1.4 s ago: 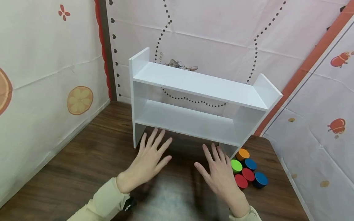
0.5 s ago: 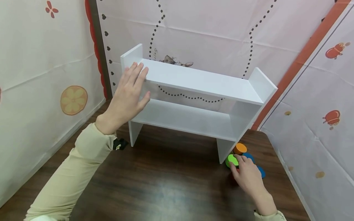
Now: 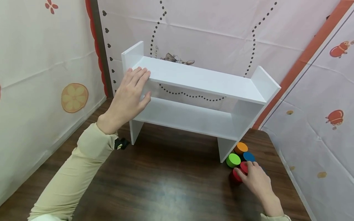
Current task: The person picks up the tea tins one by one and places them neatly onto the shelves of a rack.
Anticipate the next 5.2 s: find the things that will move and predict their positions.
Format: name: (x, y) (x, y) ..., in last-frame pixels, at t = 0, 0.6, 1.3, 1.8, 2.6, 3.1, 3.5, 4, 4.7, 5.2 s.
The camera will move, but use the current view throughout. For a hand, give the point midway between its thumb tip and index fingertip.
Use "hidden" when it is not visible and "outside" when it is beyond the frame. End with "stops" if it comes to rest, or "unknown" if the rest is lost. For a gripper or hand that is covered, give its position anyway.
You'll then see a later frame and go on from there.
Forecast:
red round tea tin: (236, 176) (236, 176) (232, 173) (226, 163) (209, 141) (200, 125) (197, 111) (189, 87) (180, 71) (179, 71)
right hand: (238, 169) (235, 177) (229, 174) (222, 164) (205, 143) (196, 127) (193, 112) (186, 87) (176, 70) (176, 69)

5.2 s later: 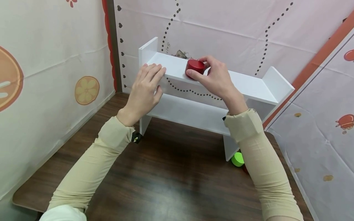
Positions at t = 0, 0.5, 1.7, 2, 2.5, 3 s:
right hand: (191, 67) (194, 67) (237, 126) (238, 144) (240, 156) (240, 159)

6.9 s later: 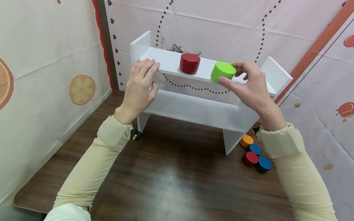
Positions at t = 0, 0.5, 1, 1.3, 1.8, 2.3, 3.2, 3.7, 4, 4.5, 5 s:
green round tea tin: (223, 72) (217, 68) stops
blue round tea tin: (264, 165) (264, 165) (264, 165) (264, 165) (264, 165) (264, 165) (264, 165) (268, 163) (272, 156) (270, 148) (266, 139)
right hand: (223, 73) (217, 67) (220, 66) (239, 72) (268, 116) (267, 153) (263, 166) (267, 164) (271, 158) (269, 150) (266, 141)

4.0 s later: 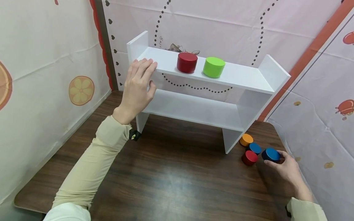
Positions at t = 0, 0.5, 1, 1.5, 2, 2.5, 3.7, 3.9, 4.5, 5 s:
blue round tea tin: (270, 155) (269, 147) (264, 137) (261, 124) (261, 111) (258, 93) (248, 72) stops
right hand: (270, 157) (268, 149) (265, 140) (262, 127) (262, 114) (259, 97) (247, 71) (246, 72) (259, 85) (259, 133)

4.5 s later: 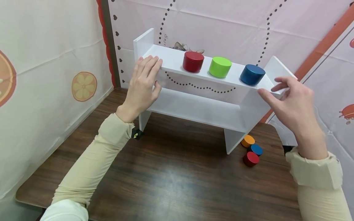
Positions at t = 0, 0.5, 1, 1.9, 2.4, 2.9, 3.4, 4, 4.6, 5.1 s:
red round tea tin: (251, 159) (251, 159) (251, 159) (249, 157) (245, 155) (238, 151) (229, 139) (215, 120) (199, 108) (187, 106)
left hand: (156, 70) (156, 78) (157, 104) (155, 110) stops
right hand: (266, 86) (263, 135) (256, 159) (249, 159) (245, 157) (238, 152) (227, 140) (214, 121) (197, 108) (184, 107)

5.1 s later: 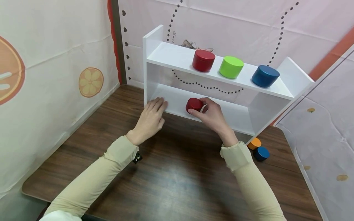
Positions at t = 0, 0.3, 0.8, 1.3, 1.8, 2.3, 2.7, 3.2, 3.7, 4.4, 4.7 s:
blue round tea tin: (261, 153) (261, 153) (261, 153) (261, 153) (261, 153) (262, 153) (262, 153) (262, 154) (260, 153) (250, 144) (245, 136)
right hand: (191, 107) (189, 108) (196, 108) (232, 126) (267, 143) (262, 152) (261, 153) (260, 153) (256, 152) (244, 145) (237, 136)

